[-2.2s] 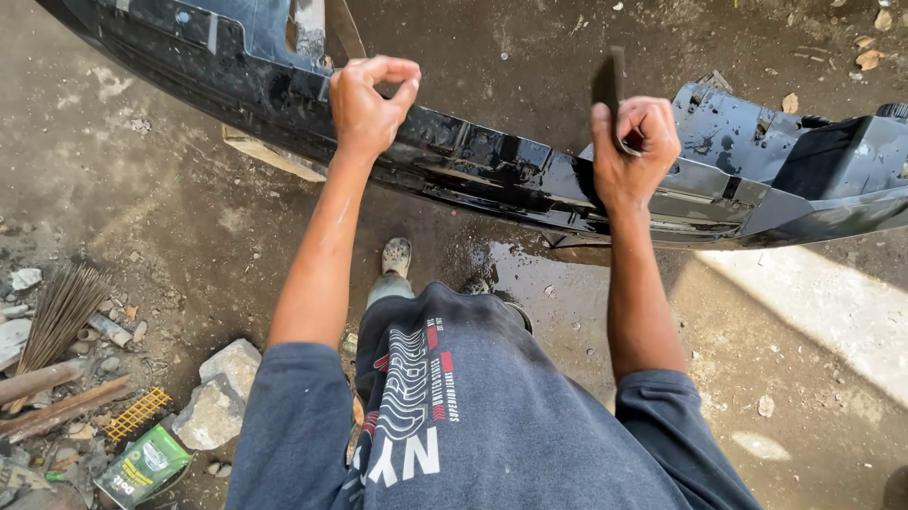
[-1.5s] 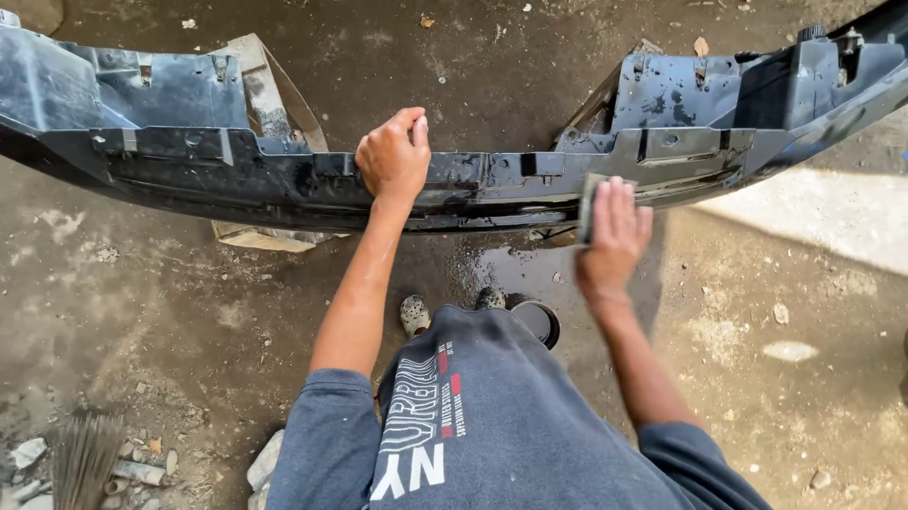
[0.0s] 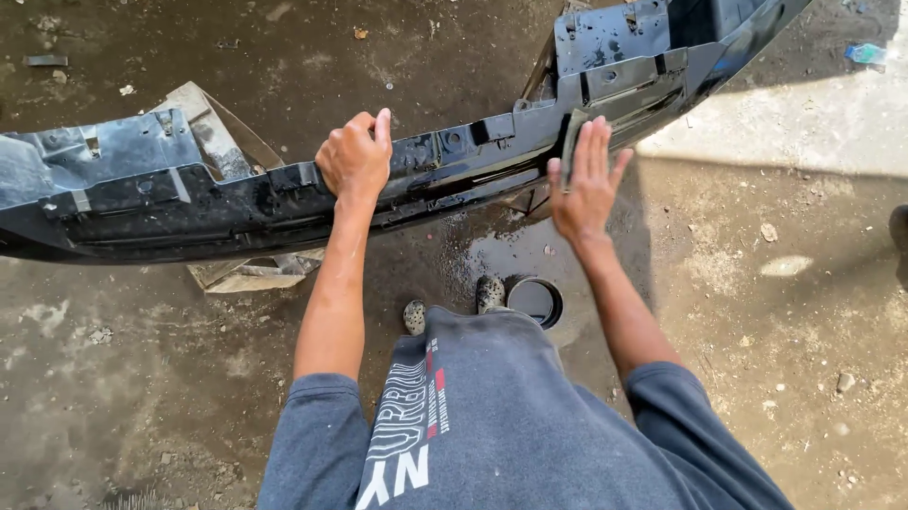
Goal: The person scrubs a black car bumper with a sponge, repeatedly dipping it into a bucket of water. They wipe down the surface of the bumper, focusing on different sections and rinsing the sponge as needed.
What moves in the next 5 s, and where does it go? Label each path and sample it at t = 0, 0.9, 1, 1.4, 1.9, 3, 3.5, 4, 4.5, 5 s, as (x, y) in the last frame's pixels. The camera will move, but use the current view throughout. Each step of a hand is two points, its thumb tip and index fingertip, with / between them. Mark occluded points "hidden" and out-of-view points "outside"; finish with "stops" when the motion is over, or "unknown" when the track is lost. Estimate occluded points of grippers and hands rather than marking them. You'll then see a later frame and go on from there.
dark flat sanding sponge: (576, 146) (440, 222) (440, 217) (504, 208) (519, 173) (567, 174) (557, 176) (555, 177) (552, 178) (598, 159)
right hand: (537, 173)/(561, 135) (445, 229)/(438, 206) (465, 231)/(446, 201) (510, 213)/(511, 177) (515, 188)/(527, 153) (560, 156)/(563, 162) (548, 158)/(556, 168) (548, 155)/(557, 172) (550, 155)/(558, 166) (594, 126)/(603, 135)

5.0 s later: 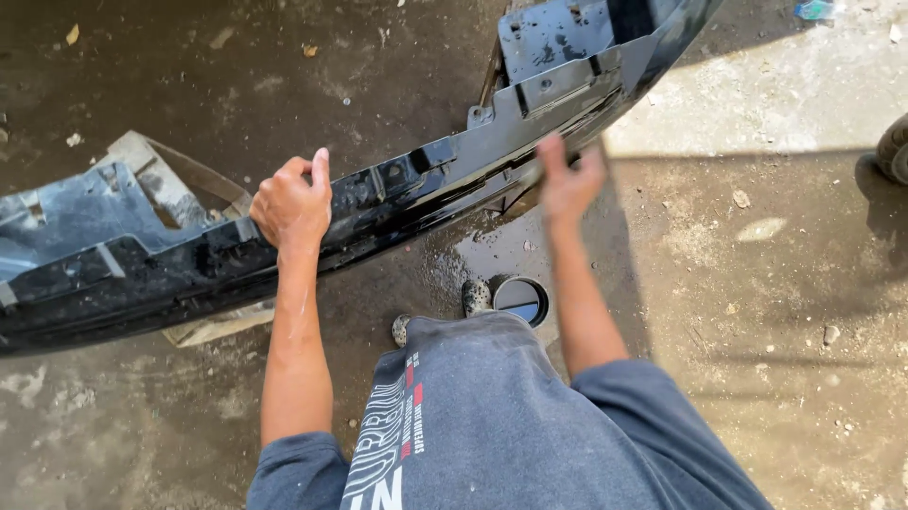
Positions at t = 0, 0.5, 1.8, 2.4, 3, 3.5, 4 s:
dark flat sanding sponge: (556, 167) (671, 97) (567, 172) (509, 204) (601, 131) (498, 209) (508, 205)
right hand: (547, 136)/(557, 141) (665, 82)/(666, 79) (561, 163)/(557, 149) (529, 168)/(524, 160) (592, 122)/(589, 99) (515, 204)/(504, 171) (525, 214)/(505, 176)

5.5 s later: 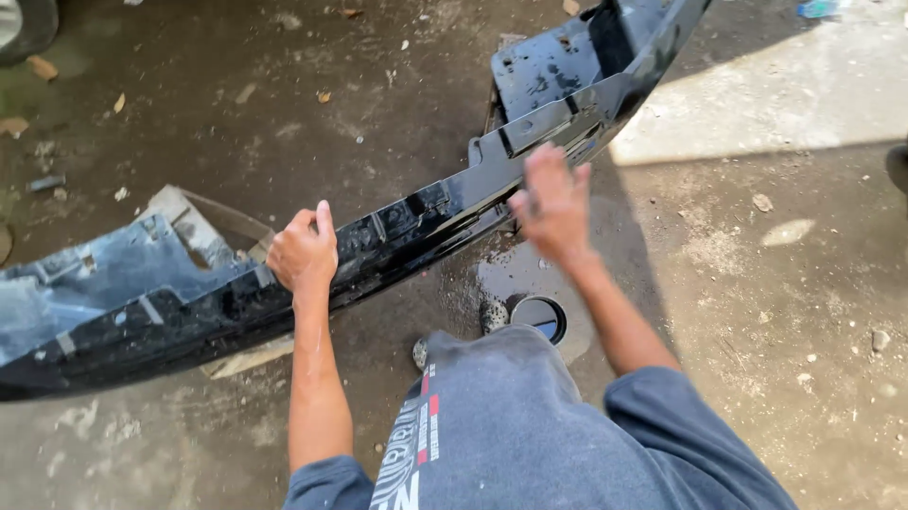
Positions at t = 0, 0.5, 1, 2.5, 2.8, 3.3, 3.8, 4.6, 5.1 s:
dark flat sanding sponge: (531, 198) (597, 164) (544, 196) (484, 260) (486, 257) (488, 252) (505, 245) (420, 299) (418, 305)
left hand: (324, 204)/(317, 220) (313, 221)/(309, 239) (300, 229)/(298, 243) (301, 221)/(300, 234) (306, 217)/(305, 232) (308, 216)/(305, 232) (308, 215)/(306, 229) (304, 216)/(305, 230) (303, 212)/(299, 226)
right hand: (520, 193)/(536, 150) (579, 171)/(589, 135) (542, 195)/(540, 159) (476, 258)/(456, 242) (411, 302)/(381, 287) (485, 256)/(468, 240) (496, 244)/(483, 223) (420, 289)/(399, 274) (423, 301)/(392, 279)

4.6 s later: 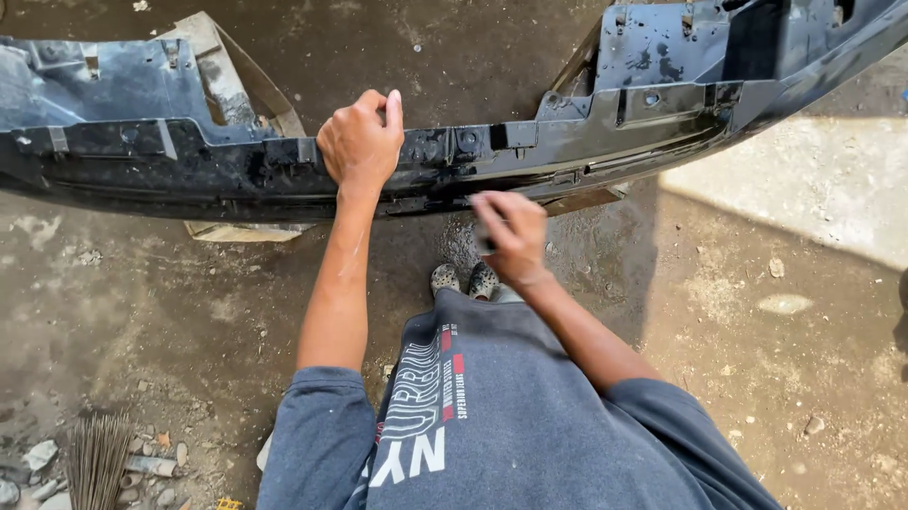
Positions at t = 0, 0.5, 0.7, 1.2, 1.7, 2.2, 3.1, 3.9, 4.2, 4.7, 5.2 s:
dark flat sanding sponge: (484, 232) (478, 238) (680, 179) (655, 196) (643, 219) (738, 298) (699, 329) (572, 301) (560, 290) (595, 317) (631, 236)
left hand: (395, 93)/(386, 110) (395, 88)/(381, 103) (395, 91)/(382, 107) (395, 92)/(385, 107) (471, 164)/(449, 127) (701, 179)/(669, 150) (443, 295)/(436, 300) (551, 343)/(544, 343) (523, 352)/(516, 352) (586, 286)/(588, 286) (580, 241)/(580, 244)
right hand: (485, 223)/(476, 198) (482, 236)/(465, 201) (667, 166)/(658, 153) (662, 179)/(655, 163) (642, 203)/(644, 177) (718, 289)/(712, 280) (705, 321)/(692, 312) (578, 301)/(567, 292) (565, 279)/(561, 278) (601, 301)/(589, 306) (654, 226)/(636, 225)

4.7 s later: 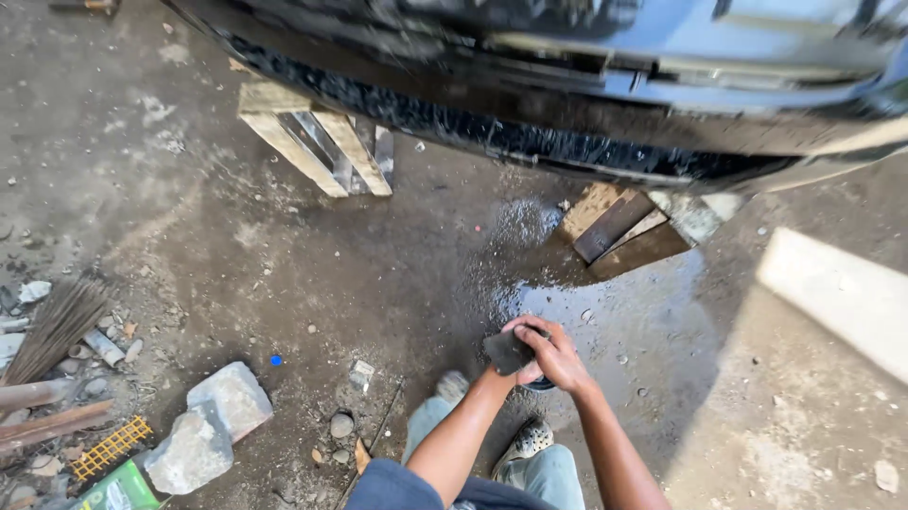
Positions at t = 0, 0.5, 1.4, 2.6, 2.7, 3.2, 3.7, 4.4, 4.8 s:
dark flat sanding sponge: (508, 350) (532, 175) (559, 254) (539, 39) (519, 43) (668, 65) (525, 61) (481, 64) (458, 66)
left hand: (546, 340)/(550, 342) (520, 229)/(520, 236) outside outside stops
right hand: (523, 331)/(508, 332) (562, 158)/(550, 167) (548, 253)/(558, 249) (488, 72)/(547, 25) (469, 82)/(537, 40) (593, 94)/(676, 58) (475, 90)/(539, 54) (449, 55)/(512, 26) (456, 76)/(520, 50)

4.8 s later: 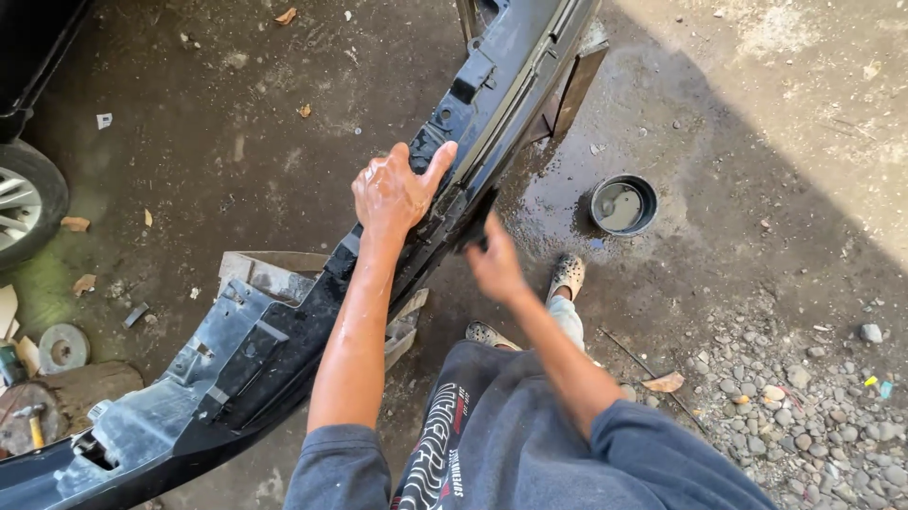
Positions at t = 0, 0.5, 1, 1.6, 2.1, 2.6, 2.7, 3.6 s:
dark flat sanding sponge: (478, 227) (524, 144) (491, 192) (536, 104) (479, 177) (493, 184) (538, 118) (534, 131)
right hand: (479, 229)/(490, 177) (517, 170)/(547, 114) (500, 207)/(515, 150) (528, 153)/(549, 82) (485, 223)/(489, 163) (489, 215)/(516, 149) (529, 151)/(561, 83) (524, 160)/(553, 87)

